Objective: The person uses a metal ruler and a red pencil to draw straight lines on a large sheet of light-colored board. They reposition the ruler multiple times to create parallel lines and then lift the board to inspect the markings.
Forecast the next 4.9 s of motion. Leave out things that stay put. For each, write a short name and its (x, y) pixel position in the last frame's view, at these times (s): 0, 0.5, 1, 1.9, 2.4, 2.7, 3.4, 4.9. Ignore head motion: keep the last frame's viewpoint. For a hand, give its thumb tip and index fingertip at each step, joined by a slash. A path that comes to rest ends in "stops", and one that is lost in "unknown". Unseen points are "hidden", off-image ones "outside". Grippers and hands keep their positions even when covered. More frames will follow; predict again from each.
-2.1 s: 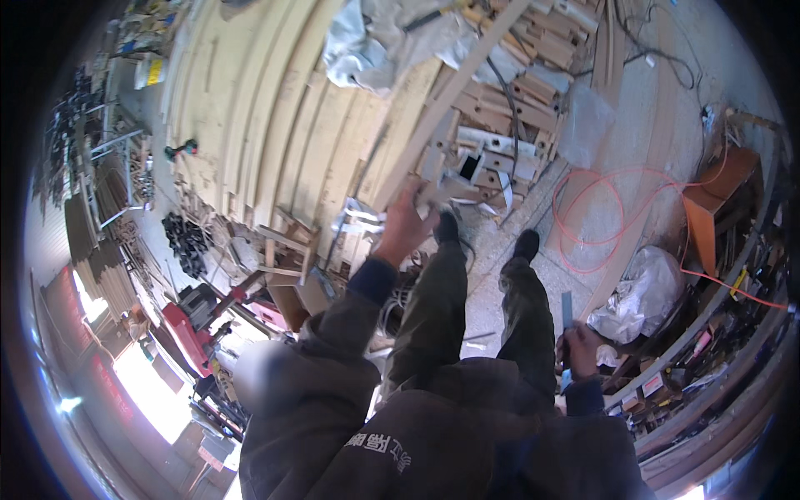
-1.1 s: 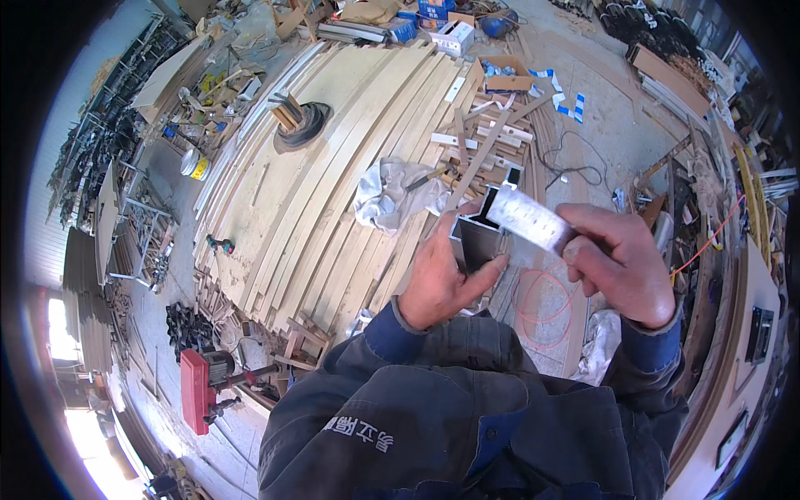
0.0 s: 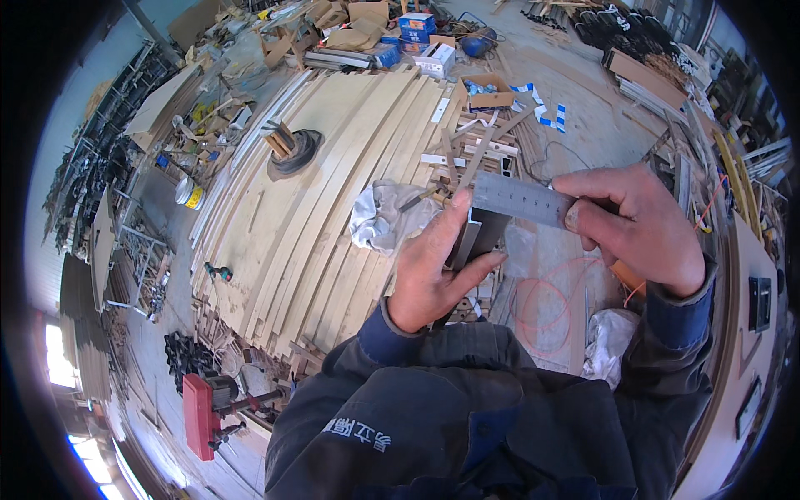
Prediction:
steel L-shaped try square ruler: (538, 204) (535, 194) (520, 183) (513, 190) (512, 189) (512, 186) (511, 186) (575, 305)
long gray-brown aluminum profile: (478, 240) (478, 231) (472, 222) (469, 228) (467, 226) (468, 224) (466, 223) (536, 320)
left hand: (499, 263)/(459, 184) (495, 253)/(462, 179) (487, 242)/(460, 176) (485, 248)/(453, 182) (484, 247)/(453, 180) (481, 243)/(457, 178) (480, 241)/(457, 179) (522, 341)/(547, 301)
right hand: (577, 212)/(555, 194) (566, 201)/(545, 186) (552, 188)/(531, 178) (543, 197)/(524, 188) (541, 195)/(521, 187) (540, 192)/(520, 184) (538, 190)/(519, 184) (558, 337)/(568, 310)

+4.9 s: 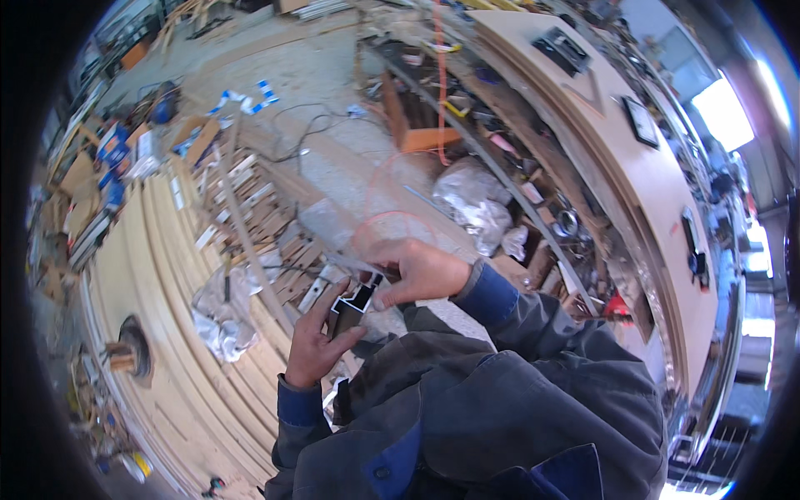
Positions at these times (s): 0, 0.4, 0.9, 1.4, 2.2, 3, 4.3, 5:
steel L-shaped try square ruler: (362, 265) (498, 304) (604, 285) (658, 304) (621, 300) (619, 332) (654, 315) (638, 321)
long gray-brown aluminum profile: (350, 312) (463, 324) (578, 294) (641, 278) (605, 250) (630, 261) (640, 254) (624, 246)
left hand: (364, 333)/(344, 283) (460, 340)/(459, 298) (572, 286)/(569, 267) (561, 289)/(554, 285) (608, 266)/(611, 253) (634, 231)/(642, 215) (617, 208)/(618, 209) (623, 209)/(623, 214)
right hand: (380, 306)/(363, 275) (491, 326)/(496, 306) (595, 292)/(600, 288) (649, 293)/(648, 297) (614, 297)/(608, 298) (634, 330)/(628, 319) (667, 315)/(660, 308) (659, 325)/(655, 318)

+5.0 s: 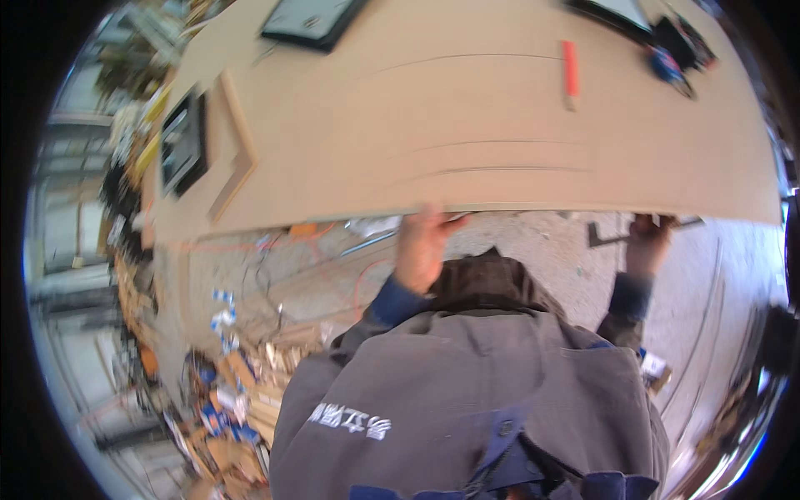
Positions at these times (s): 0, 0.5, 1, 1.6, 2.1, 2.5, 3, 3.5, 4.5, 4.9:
steel L-shaped try square ruler: (631, 235) (636, 236) (642, 241) (651, 243) (728, 233) (726, 149) (648, 69) (637, 64) (618, 82) (617, 86)
long gray-brown aluminum profile: (500, 209) (482, 213) (494, 217) (502, 207) (508, 213) (501, 212) stops
left hand: (422, 208)/(440, 195) (441, 202)/(448, 183) (428, 207)/(447, 187) (423, 207)/(464, 219) (452, 210)/(462, 205) (461, 211)/(466, 194) (453, 216)/(466, 183) (445, 222)/(455, 190) (445, 219)/(451, 185) (446, 218)/(448, 179)
right hand: (670, 216)/(659, 202) (678, 212)/(666, 202) (679, 216)/(664, 199) (672, 216)/(653, 211) (750, 213)/(727, 193) (731, 102)/(697, 97) (617, 12)/(593, 32) (607, 9)/(582, 37) (593, 24)/(577, 44) (594, 28)/(577, 52)

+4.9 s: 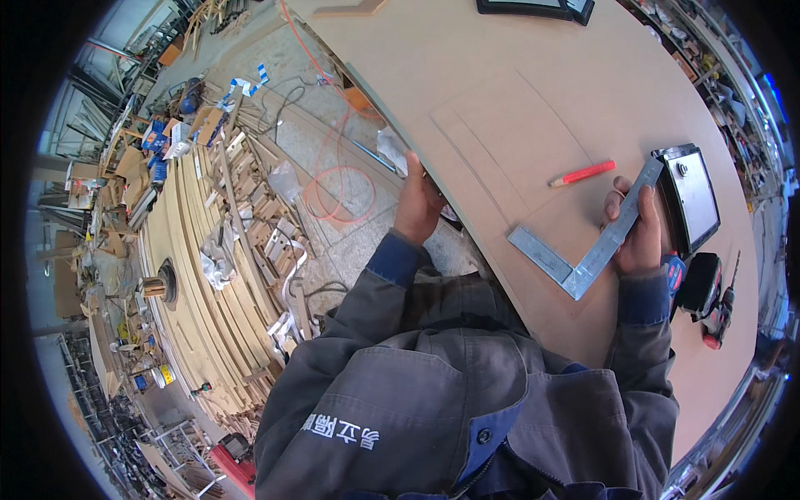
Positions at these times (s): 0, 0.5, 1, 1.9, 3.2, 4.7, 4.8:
steel L-shaped try square ruler: (615, 235) (616, 233) (616, 231) (615, 230) (630, 250) (531, 241) (528, 244)
long gray-brown aluminum profile: (442, 197) (439, 191) (440, 190) (438, 188) (408, 217) (439, 186) (437, 186)
left hand: (407, 153)/(443, 146) (408, 154)/(440, 148) (409, 153)/(439, 150) (411, 150)/(442, 154) (384, 173)/(411, 170) (411, 147)/(429, 160) (409, 148)/(429, 160)
right hand: (648, 184)/(616, 182) (646, 185)/(613, 183) (646, 183)/(613, 182) (645, 184)/(616, 184) (649, 213)/(620, 209) (582, 191)/(544, 213) (584, 189)/(546, 213)

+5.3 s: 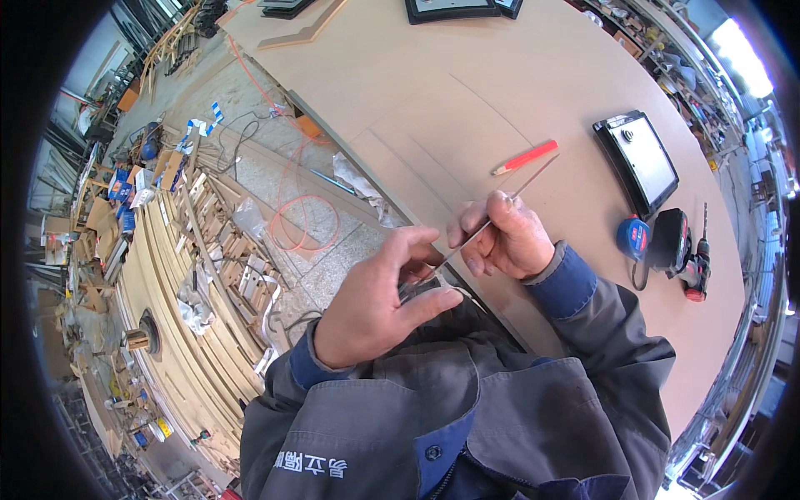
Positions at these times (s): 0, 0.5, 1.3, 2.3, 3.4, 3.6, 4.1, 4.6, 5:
steel L-shaped try square ruler: (465, 242) (332, 202) (306, 197) (306, 189) (299, 194) (307, 191) (310, 198) (314, 192) (307, 184)
red carpenter pencil: (525, 157) (520, 159) (503, 160) (368, 187) (368, 192) (371, 191) (373, 192) (409, 137) (390, 150)
left hand: (435, 267)/(427, 238) (323, 229)/(334, 235) (297, 206)/(304, 217) (294, 204)/(298, 219) (285, 209)/(293, 222) (286, 208)/(293, 221) (291, 212)/(298, 225) (297, 204)/(300, 219) (286, 205)/(283, 198)
right hand: (506, 188)/(466, 227) (533, 163)/(525, 144) (503, 151)/(489, 154) (387, 190)/(380, 183) (386, 191)/(382, 190) (388, 192)/(384, 190) (385, 192)/(385, 189) (401, 143)/(379, 129) (395, 155)/(376, 139)

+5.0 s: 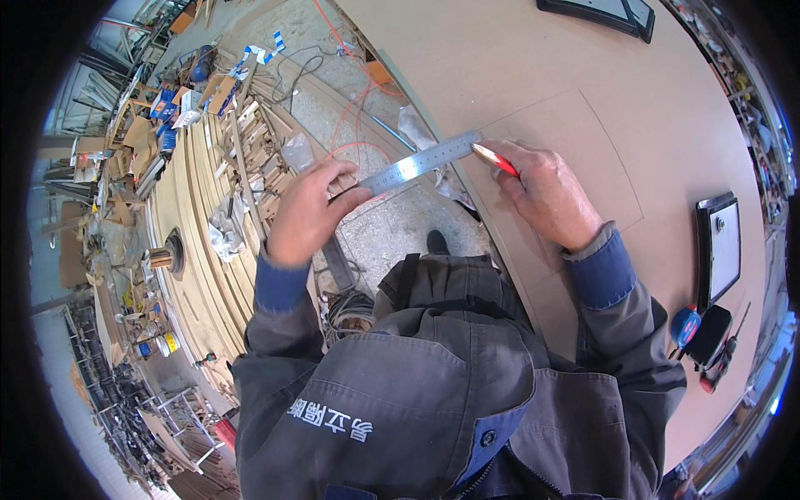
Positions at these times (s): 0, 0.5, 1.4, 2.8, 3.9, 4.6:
red carpenter pencil: (500, 161) (506, 158) (579, 130) (545, 140) (587, 118) (586, 116)
left hand: (363, 194)/(359, 181) (414, 174)/(439, 168) (426, 156)/(432, 145) stops
right hand: (506, 173)/(488, 146) (505, 167)/(493, 146) (578, 99)/(553, 108) (551, 131)/(546, 100) (559, 110)/(548, 99) (562, 108)/(548, 98)

